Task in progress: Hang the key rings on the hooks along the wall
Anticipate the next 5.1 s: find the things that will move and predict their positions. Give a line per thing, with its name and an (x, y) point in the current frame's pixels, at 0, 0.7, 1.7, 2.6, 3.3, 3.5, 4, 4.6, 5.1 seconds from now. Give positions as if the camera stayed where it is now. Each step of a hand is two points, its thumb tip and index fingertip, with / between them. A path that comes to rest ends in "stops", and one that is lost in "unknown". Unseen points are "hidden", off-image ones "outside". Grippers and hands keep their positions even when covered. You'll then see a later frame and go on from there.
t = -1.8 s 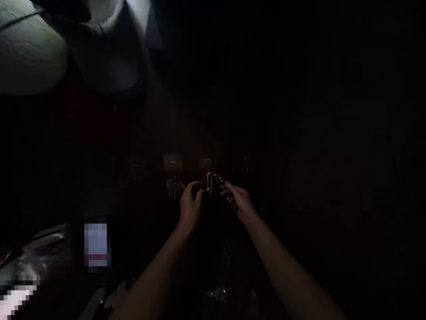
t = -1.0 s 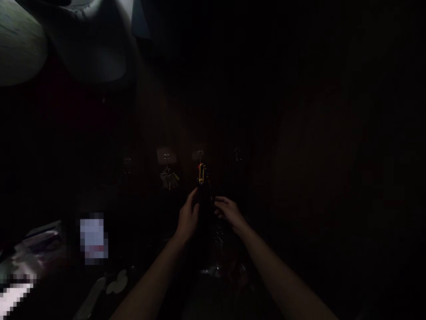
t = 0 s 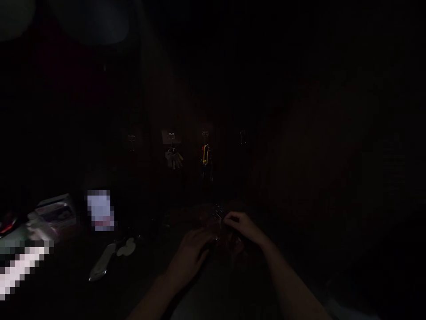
key ring with red clip: hidden hidden (217, 219) (213, 175) (205, 151) (206, 150) (204, 153) stops
left hand: (206, 252)/(217, 236) (186, 238)/(190, 235) (178, 232)/(182, 226) (179, 232)/(182, 225) (179, 233)/(181, 227) (180, 234)/(184, 228) (180, 234)/(183, 229) stops
right hand: (225, 221)/(224, 224) (224, 217)/(220, 218) (215, 213)/(211, 214) (212, 164)/(207, 160) (206, 139)/(201, 136) (207, 139)/(203, 137) (210, 147)/(206, 141) (214, 176)/(210, 164) (224, 206)/(218, 203)

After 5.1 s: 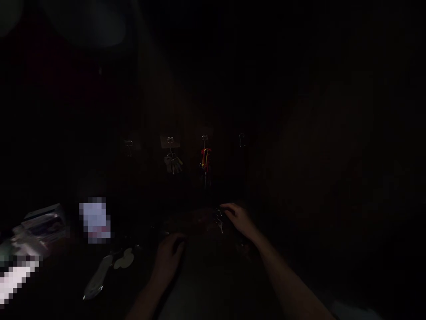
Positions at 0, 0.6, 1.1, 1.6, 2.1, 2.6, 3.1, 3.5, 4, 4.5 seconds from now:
small red-orange key ring: hidden hidden hidden (242, 240) (226, 219) (190, 231) (184, 237) (186, 235) (197, 215) (206, 163)
left hand: (183, 243)/(187, 238) (184, 244)/(187, 240) (183, 243)/(187, 240) (183, 243)/(188, 241) (183, 243)/(188, 238) (186, 239)/(189, 235) (179, 233)/(181, 235) (180, 235)/(180, 230) (182, 238)/(183, 230) (185, 240)/(188, 235)
right hand: (226, 211)/(218, 207) (249, 235)/(242, 231) (246, 236)/(244, 236) (243, 232)/(243, 234) (225, 212)/(226, 214) (188, 226)/(188, 226) (187, 237)/(182, 235) (187, 229)/(186, 231) (196, 207)/(195, 209) (206, 154)/(206, 156)

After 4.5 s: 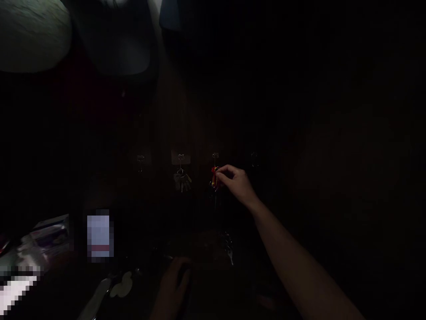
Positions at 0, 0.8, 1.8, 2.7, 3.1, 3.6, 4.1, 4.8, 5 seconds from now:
key ring with reddish-brown strap: (268, 302) (268, 302) (268, 302) (228, 292) (211, 288) (210, 285) (205, 279) (208, 256) (214, 250)
left hand: (190, 270)/(193, 263) (189, 271)/(193, 265) (190, 273)/(194, 269) (189, 274)/(194, 269) (187, 272)/(192, 266) (202, 284)/(202, 281) (197, 275)/(200, 272) (193, 270)/(194, 263) (191, 269)/(191, 261)
right hand: (217, 173)/(216, 175) (218, 164)/(216, 167) (236, 241)/(230, 238) (221, 273)/(214, 274) (212, 269)/(203, 268) (214, 269)/(215, 272) (210, 271)/(200, 260) (210, 242)/(212, 242) (210, 225)/(211, 223)

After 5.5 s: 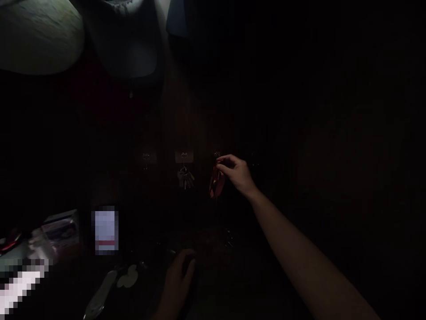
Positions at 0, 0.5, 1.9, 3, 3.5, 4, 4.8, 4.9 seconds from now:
silver keys with dark fob: (229, 237) (229, 237) (229, 237) (229, 257) (230, 266) stops
left hand: (194, 260)/(196, 255) (195, 259)/(198, 256) (198, 266)/(202, 264) (200, 271)/(205, 267) (200, 271)/(206, 268) (200, 271)/(206, 269) (200, 268)/(206, 266) (200, 269)/(205, 265)
right hand: (218, 165)/(217, 161) (219, 162)/(220, 158) (228, 232)/(223, 232) (227, 250)/(226, 257) (229, 240)/(227, 244) (235, 231)/(230, 228) (232, 225)/(232, 227) (235, 221)/(236, 223)

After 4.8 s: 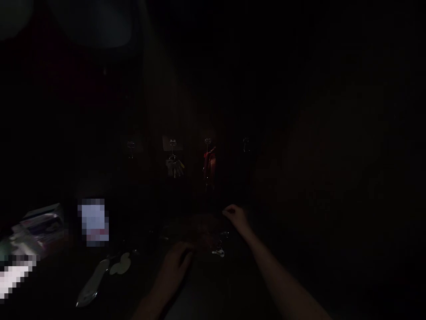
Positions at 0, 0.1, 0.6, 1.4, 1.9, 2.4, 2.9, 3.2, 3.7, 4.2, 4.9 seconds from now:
small dark key ring: (224, 218) (226, 215) (251, 172) (246, 159) (247, 154) stops
left hand: (191, 252)/(197, 249) (191, 253)/(197, 249) (192, 252)/(197, 250) (191, 251)/(196, 250) (191, 251)/(197, 250) (191, 253)/(196, 250) (191, 254)/(197, 252) (192, 255)/(197, 251) (191, 254)/(197, 251) (192, 255)/(198, 252) (191, 250)/(194, 238)
right hand: (223, 211)/(224, 212) (226, 207)/(227, 208) (252, 162)/(252, 163) (246, 153)/(246, 153) (247, 171)/(246, 169) (232, 206)/(230, 206) (231, 227)/(222, 229) (232, 229)/(220, 226) (233, 221)/(225, 217) (224, 222)/(223, 225) (221, 216)/(221, 220)

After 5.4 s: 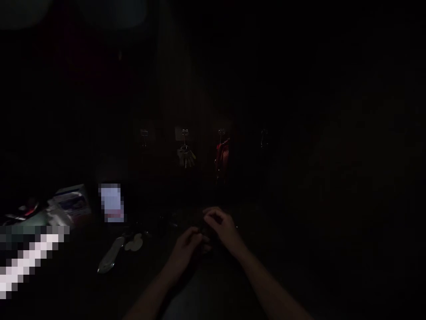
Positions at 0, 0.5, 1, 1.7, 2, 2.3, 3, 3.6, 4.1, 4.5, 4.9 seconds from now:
key ring with red tag: (204, 230) (202, 234) (206, 237) (222, 216) (255, 178) (263, 163) (259, 167) stops
left hand: (201, 232)/(202, 232) (201, 231)/(206, 240) (194, 229)/(208, 233) (189, 225)/(199, 225) (190, 223)/(193, 224) (192, 226)/(195, 226) (193, 225)/(196, 227) (194, 227)/(197, 228) (209, 248)/(210, 230) (228, 249)/(229, 231) (226, 226)/(228, 225)
right hand: (205, 216)/(205, 220) (206, 218)/(201, 214) (211, 213)/(210, 215) (230, 195)/(228, 195) (259, 161)/(257, 159) (274, 143)/(271, 141) (267, 157)/(266, 157) (250, 194)/(249, 193) (237, 229)/(230, 228) (242, 232)/(234, 228) (240, 222)/(236, 225)

